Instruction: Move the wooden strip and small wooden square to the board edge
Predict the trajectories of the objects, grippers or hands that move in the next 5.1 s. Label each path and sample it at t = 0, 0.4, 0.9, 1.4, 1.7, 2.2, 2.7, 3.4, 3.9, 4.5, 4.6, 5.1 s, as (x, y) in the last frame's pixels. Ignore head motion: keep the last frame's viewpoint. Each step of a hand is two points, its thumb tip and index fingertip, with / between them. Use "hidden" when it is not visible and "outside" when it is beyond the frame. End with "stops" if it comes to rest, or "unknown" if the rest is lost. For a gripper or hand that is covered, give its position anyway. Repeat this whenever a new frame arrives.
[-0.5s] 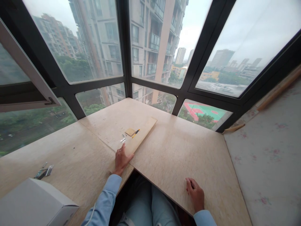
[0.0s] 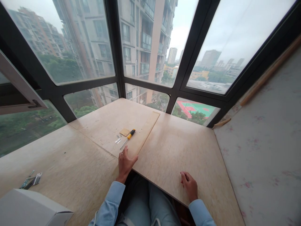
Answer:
long wooden strip: (142, 138) (163, 144) (189, 151) (200, 164) (199, 162) (203, 160) (206, 167) (211, 176) (209, 172) stops
left hand: (136, 155)/(127, 145) (157, 164)/(148, 152) (183, 178)/(173, 163) (197, 189)/(193, 189) (197, 190)/(192, 193) (203, 191)/(199, 194) (195, 192)/(194, 191) (180, 175)/(179, 174) (179, 176)/(178, 176) (137, 142)/(137, 141) (129, 139)/(130, 139) (119, 139)/(117, 137)
right hand: (182, 172)/(181, 175) (174, 161)/(173, 159) (188, 158)/(186, 157) (204, 164)/(199, 163) (204, 159)/(203, 156) (197, 153)/(205, 149) unknown

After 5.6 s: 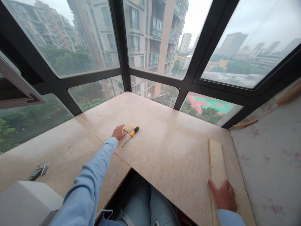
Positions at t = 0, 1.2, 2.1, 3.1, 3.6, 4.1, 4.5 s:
small wooden square: (128, 129) (129, 129) (182, 147) (200, 166) (198, 166) stops
left hand: (125, 134)/(125, 126) (126, 132)/(132, 125) (183, 154)/(183, 141) (200, 171)/(199, 159) (194, 170)/(194, 160) (176, 176)/(180, 170) (157, 172)/(163, 166)
right hand: (211, 178)/(224, 179) (211, 176)/(225, 179) (212, 179)/(226, 178) (212, 180)/(225, 180) (212, 181)/(225, 181) (211, 181)/(224, 182) (193, 167)/(199, 163)

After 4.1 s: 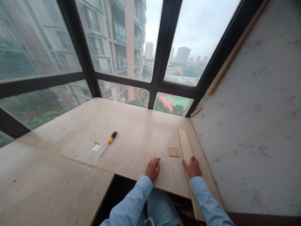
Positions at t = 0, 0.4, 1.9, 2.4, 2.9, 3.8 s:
small metal screw: hidden hidden hidden (95, 144) (115, 138) (184, 151)
left hand: (158, 166)/(161, 160) (142, 168)/(146, 162) unknown
right hand: (184, 160)/(192, 157) (170, 153)/(174, 148) (95, 145)/(98, 144) (95, 144)/(96, 144) (115, 137)/(116, 134) (184, 151)/(185, 145)

